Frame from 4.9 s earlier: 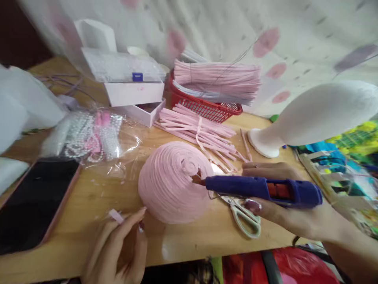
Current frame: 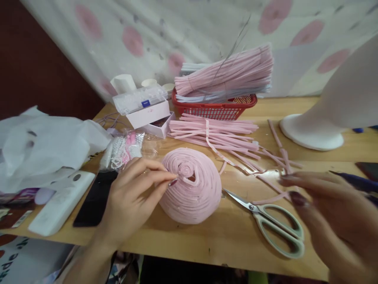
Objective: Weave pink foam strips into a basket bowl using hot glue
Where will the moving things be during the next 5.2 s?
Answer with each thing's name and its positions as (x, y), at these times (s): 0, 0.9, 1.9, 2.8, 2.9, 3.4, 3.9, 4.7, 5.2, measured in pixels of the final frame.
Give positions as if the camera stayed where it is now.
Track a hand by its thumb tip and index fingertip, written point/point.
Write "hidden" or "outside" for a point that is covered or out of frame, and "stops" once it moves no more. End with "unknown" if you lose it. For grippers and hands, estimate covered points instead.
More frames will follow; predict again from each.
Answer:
short pink foam strip: hidden hidden (207, 171) (199, 167) (199, 167) (199, 168) (203, 169) (199, 167) (198, 166)
left hand: (165, 178)/(174, 178) (191, 201)/(168, 166) (194, 205)/(186, 188) (199, 208)/(189, 192) (198, 207)/(189, 191) stops
right hand: (294, 195)/(294, 181) (261, 173)/(253, 172) (226, 171)/(210, 173) (214, 165)/(202, 168) (215, 165)/(202, 168) (215, 166)/(204, 168) (221, 167)/(210, 168) (212, 166)/(204, 167) (209, 166)/(203, 167)

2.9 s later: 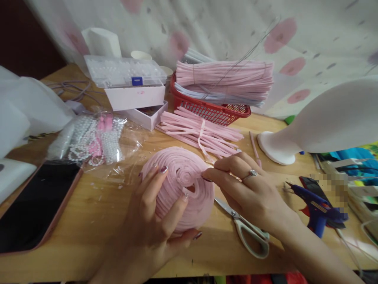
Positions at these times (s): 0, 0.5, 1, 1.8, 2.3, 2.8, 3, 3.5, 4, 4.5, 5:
pink coiled foam bowl: (178, 190) (179, 191) (179, 191) (179, 191) (179, 192) (178, 192) (176, 193) (173, 192) (171, 193) (174, 195) (180, 198)
short pink foam strip: (200, 174) (200, 175) (205, 177) (200, 174) (199, 172) hidden hidden hidden hidden hidden (228, 184)
left hand: (188, 216)/(184, 201) (189, 215)/(184, 195) (188, 218)/(185, 196) (187, 215)/(185, 199) (187, 215)/(185, 198) (188, 215)/(186, 197) (188, 215)/(186, 197) (190, 221)/(188, 195) (191, 220)/(187, 194) (186, 217)/(187, 193) (173, 206)/(185, 186)
right hand: (219, 174)/(204, 177) (220, 176)/(205, 177) (225, 177)/(214, 178) (218, 176)/(206, 175) (214, 176)/(203, 174) (215, 174)/(207, 176) (213, 175)/(207, 180) (203, 170)/(206, 179) (206, 162)/(211, 172) (209, 175)/(210, 181) (235, 190)/(234, 195)

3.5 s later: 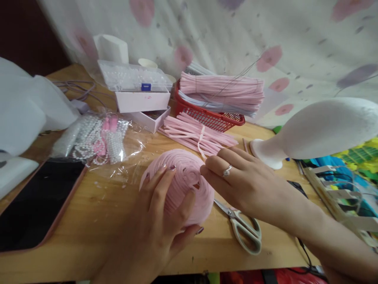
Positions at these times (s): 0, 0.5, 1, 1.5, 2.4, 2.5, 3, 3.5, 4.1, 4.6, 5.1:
pink coiled foam bowl: (178, 190) (177, 191) (179, 192) (185, 194) (196, 192) stops
short pink foam strip: hidden hidden hidden (227, 183) (227, 191) (227, 191) (227, 191) (230, 191) stops
left hand: (192, 218)/(193, 193) (194, 217)/(192, 192) (189, 215)/(192, 191) (179, 203)/(191, 184) (188, 201)/(196, 184) (187, 201)/(195, 184) (192, 202)/(196, 185) (194, 206)/(194, 176) (192, 209)/(192, 176) (194, 208)/(193, 177) (191, 212)/(193, 175)
right hand: (209, 170)/(209, 178) (212, 162)/(214, 172) (213, 173)/(213, 180) (234, 189)/(233, 193) (235, 197)/(231, 197) (235, 198)/(232, 198) (235, 197)/(231, 197) (240, 199)/(234, 198) (242, 199)/(236, 199) stops

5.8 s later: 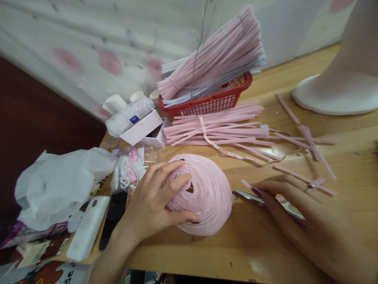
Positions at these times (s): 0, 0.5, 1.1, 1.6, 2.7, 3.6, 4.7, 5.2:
pink coiled foam bowl: (198, 194) (198, 195) (197, 195) (198, 195) (190, 199) (186, 201) (180, 209) (188, 212)
short pink foam strip: (247, 185) (247, 184) (247, 186) (252, 218) (203, 228) (228, 228) (286, 202) (315, 230)
left hand: (196, 215)/(188, 178) (196, 213)/(187, 181) (196, 219)/(186, 180) (196, 216)/(189, 179) (202, 211)/(196, 175) (178, 189)/(178, 163) (178, 188)/(180, 180) (207, 181)/(203, 190)
right hand: (264, 193)/(255, 193) (264, 196)/(255, 191) (263, 196)/(255, 193) (267, 216)/(256, 220) (217, 223)/(209, 231) (241, 224)/(228, 233) (276, 210)/(268, 208) (301, 232)/(284, 238)

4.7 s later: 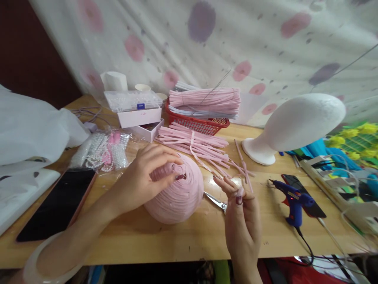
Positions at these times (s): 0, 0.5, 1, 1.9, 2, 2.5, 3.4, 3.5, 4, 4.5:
pink coiled foam bowl: (174, 189) (177, 194) (177, 206) (177, 205) (178, 203) (178, 200) (178, 196) (178, 197) (180, 199) (174, 196)
short pink foam strip: (240, 192) (254, 197) (262, 251) (201, 211) (201, 210) (200, 190) (202, 182) (203, 182) (215, 190) (212, 179)
left hand: (179, 172)/(182, 167) (200, 173)/(194, 179) (227, 242)/(217, 260) (174, 195)/(151, 162) (177, 195)/(156, 162) (177, 191)/(158, 166) (189, 190)/(162, 150) (188, 190)/(162, 150) (175, 191)/(151, 159) (154, 207)/(148, 205)
right hand: (234, 196)/(230, 196) (248, 201)/(243, 200) (252, 256)/(248, 255) (198, 216)/(188, 207) (198, 216)/(188, 203) (198, 195)/(185, 184) (200, 189)/(189, 174) (202, 189)/(190, 176) (212, 196)/(201, 186) (211, 180)/(200, 173)

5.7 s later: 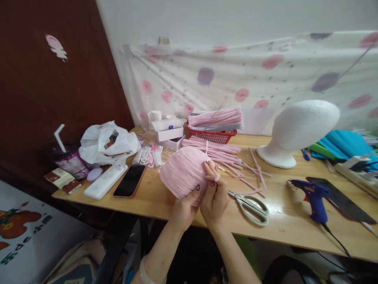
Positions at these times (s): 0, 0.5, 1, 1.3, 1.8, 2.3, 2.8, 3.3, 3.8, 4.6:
pink coiled foam bowl: (186, 175) (185, 178) (191, 182) (194, 183) (196, 187) (195, 190) (187, 187) (184, 183) (185, 181) (202, 186)
short pink foam strip: (217, 177) (234, 170) hidden hidden hidden hidden hidden hidden hidden hidden
left hand: (203, 185)/(204, 176) (193, 186)/(192, 179) (191, 194)/(191, 181) (200, 201)/(202, 192) (200, 197)/(218, 195) (205, 201)/(216, 187) (189, 195)/(195, 186) (182, 194)/(187, 177) (194, 207)/(196, 190) (217, 223)/(223, 218)
right hand: (214, 183)/(205, 179) (233, 171)/(226, 170) (270, 175)/(271, 181) (251, 197)/(243, 165) (221, 199)/(221, 178) (214, 194)/(211, 194) (274, 182)/(270, 189) (322, 157)/(307, 168) (262, 172)/(246, 161) (242, 182)/(215, 169)

